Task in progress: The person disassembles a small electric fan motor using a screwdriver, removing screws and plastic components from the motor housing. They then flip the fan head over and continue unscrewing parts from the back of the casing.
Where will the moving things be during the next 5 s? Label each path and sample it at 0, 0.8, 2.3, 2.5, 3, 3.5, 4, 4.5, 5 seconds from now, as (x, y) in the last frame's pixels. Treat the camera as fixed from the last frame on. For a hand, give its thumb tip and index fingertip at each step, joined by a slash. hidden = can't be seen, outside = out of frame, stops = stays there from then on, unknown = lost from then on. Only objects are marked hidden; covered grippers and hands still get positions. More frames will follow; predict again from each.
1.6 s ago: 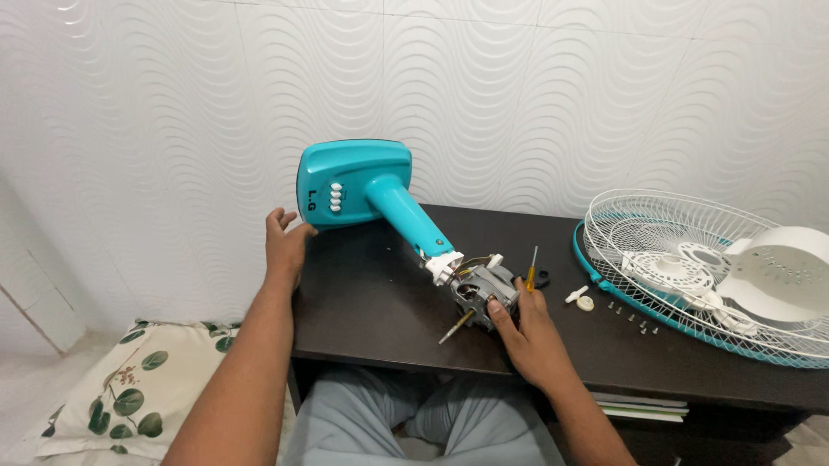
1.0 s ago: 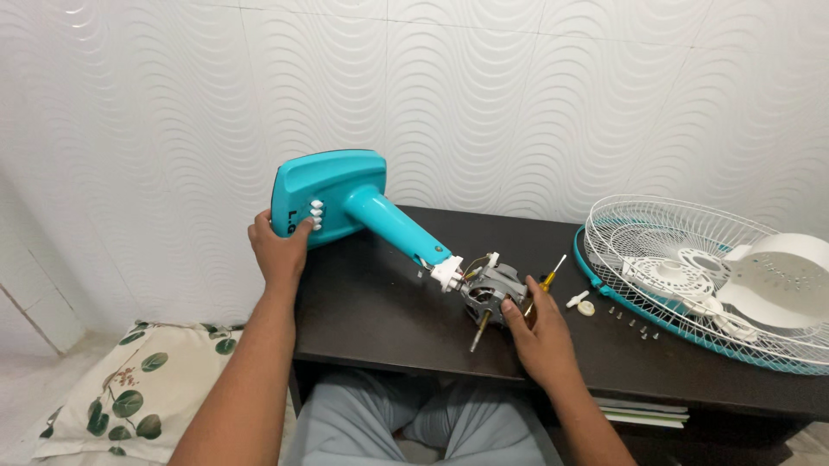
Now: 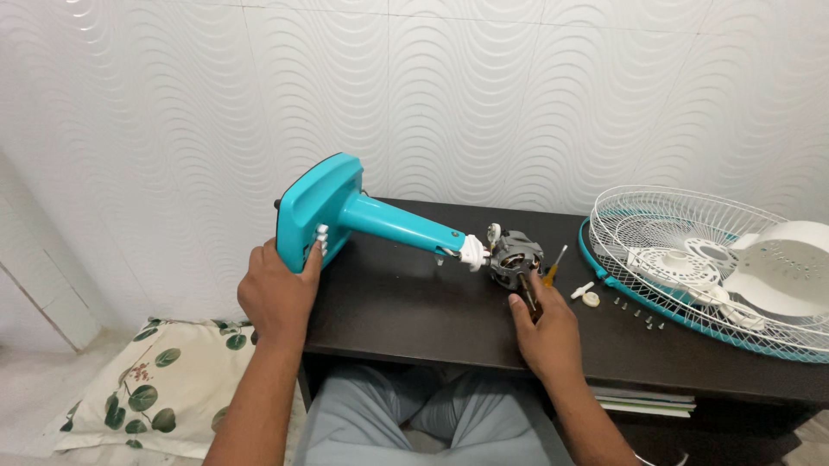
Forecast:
teal fan stand with motor: (365, 217) (357, 223) (408, 228) (412, 233) (449, 252) (468, 257) (467, 265) (458, 274) (456, 269)
yellow-handled screwdriver: (552, 273) (555, 284) (543, 283) (534, 285) (522, 284) hidden hidden hidden hidden
left hand: (318, 246)/(280, 250) (319, 250)/(283, 276) (417, 285)/(368, 277) (426, 294)/(377, 275) (478, 329)/(449, 302) (494, 336)/(476, 318) (419, 258)/(383, 237) (400, 251)/(385, 242) (415, 261)/(399, 252)
right hand: (514, 298)/(534, 273) (513, 301)/(541, 277) (497, 306)/(529, 277) (489, 312)/(520, 283) (491, 314)/(503, 286) (488, 335)/(492, 317) (486, 340)/(492, 330) (502, 352)/(498, 337) (507, 318)/(510, 304)

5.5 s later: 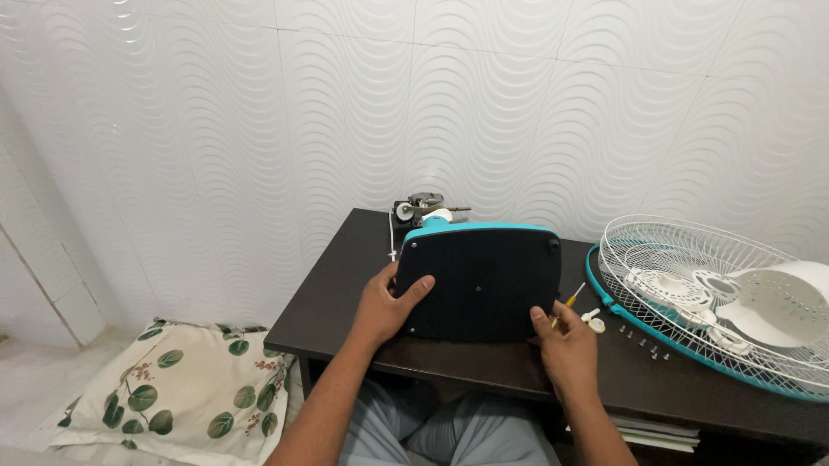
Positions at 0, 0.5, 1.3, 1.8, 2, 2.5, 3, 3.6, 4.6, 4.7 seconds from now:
teal fan stand with motor: (475, 276) (483, 272) (484, 272) (484, 272) (485, 270) (486, 271) (487, 273) (492, 271) stops
yellow-handled screwdriver: (569, 304) (574, 302) (569, 300) (559, 305) (566, 321) (583, 324) (459, 356) stops
left hand: (430, 279)/(420, 273) (437, 287)/(424, 280) (439, 287)/(427, 279) (439, 289)/(424, 280) (438, 288)/(424, 280) (439, 288)/(424, 280) (443, 294)/(425, 279) stops
right hand: (533, 308)/(550, 302) (548, 318)/(553, 289) (545, 323)/(576, 282) (547, 317)/(561, 300) (546, 315)/(548, 305) (585, 320)/(583, 311) (452, 359)/(452, 342) (451, 361)/(454, 340) (456, 355)/(459, 342) (456, 355)/(459, 342)

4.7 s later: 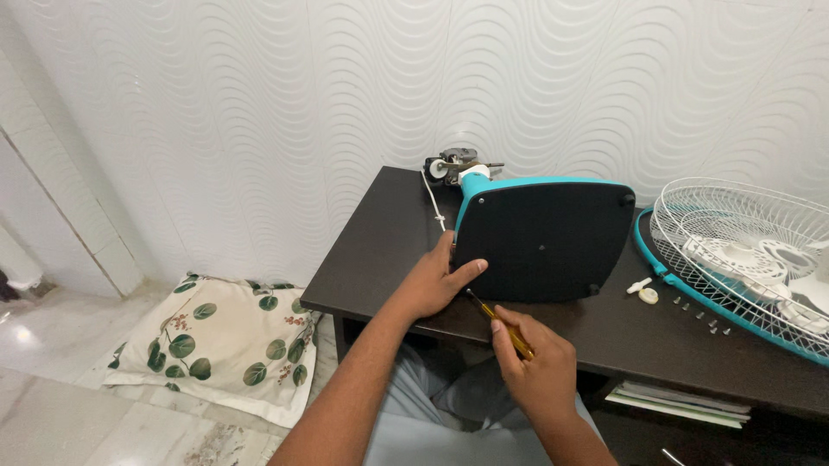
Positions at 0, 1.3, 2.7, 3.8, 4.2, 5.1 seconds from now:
right hand: (495, 326)/(498, 312) (497, 323)/(497, 310) (489, 326)/(495, 326) (482, 325)/(492, 311) (498, 318)/(486, 328) (475, 320)/(495, 302)

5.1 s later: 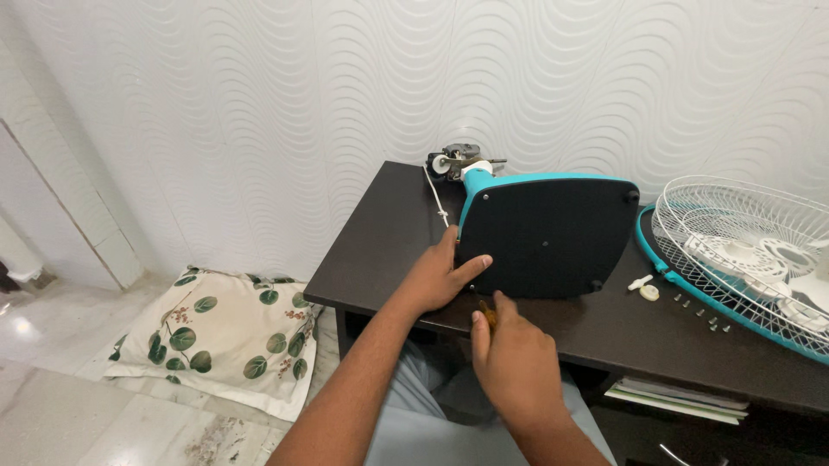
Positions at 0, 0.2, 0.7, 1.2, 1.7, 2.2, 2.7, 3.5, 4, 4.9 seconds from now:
right hand: (479, 316)/(499, 298) (488, 315)/(499, 320) (483, 319)/(496, 312) (484, 322)/(488, 315) (484, 321)/(494, 312) (488, 317)/(499, 315) (489, 318)/(499, 324) (485, 318)/(495, 309) (486, 324)/(496, 321) (484, 320)/(493, 315)

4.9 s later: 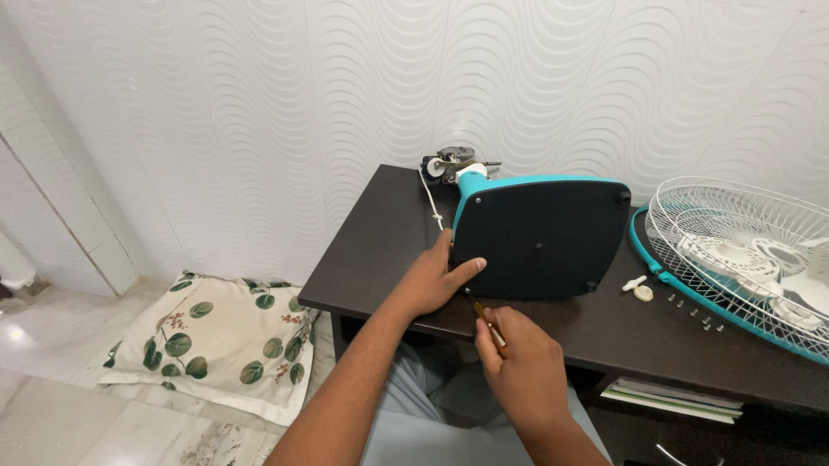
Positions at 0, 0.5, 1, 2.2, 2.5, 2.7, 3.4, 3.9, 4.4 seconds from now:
left hand: (483, 261)/(462, 246) (483, 261)/(463, 246) (483, 262)/(462, 246) (482, 262)/(462, 242) (478, 265)/(459, 246) (463, 274)/(456, 243) (458, 285)/(455, 239) (464, 285)/(454, 239) (465, 286)/(456, 241)

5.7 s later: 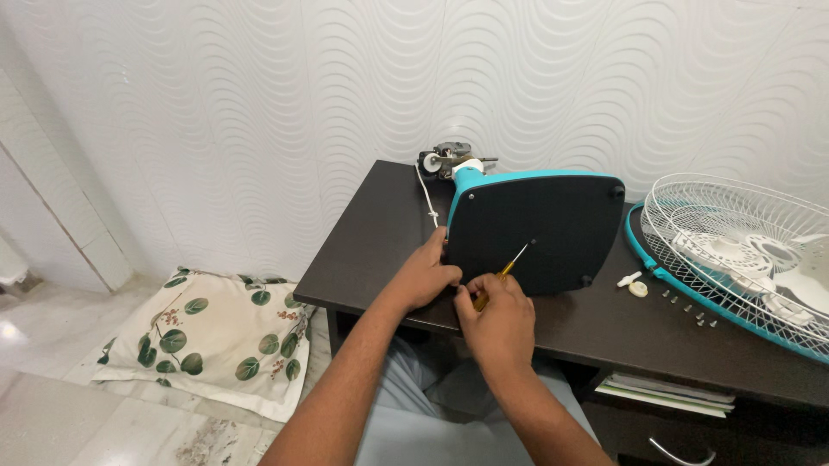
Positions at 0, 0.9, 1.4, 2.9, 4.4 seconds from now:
yellow-handled screwdriver: (500, 276) (577, 287) (582, 298) (579, 312) (581, 317)
small silver screw: (460, 286) hidden hidden (710, 326) (716, 332)
right hand: (461, 290)/(471, 293) (535, 308)/(546, 312) (553, 309)/(563, 310) (719, 332)/(723, 325) (572, 315)/(593, 317)

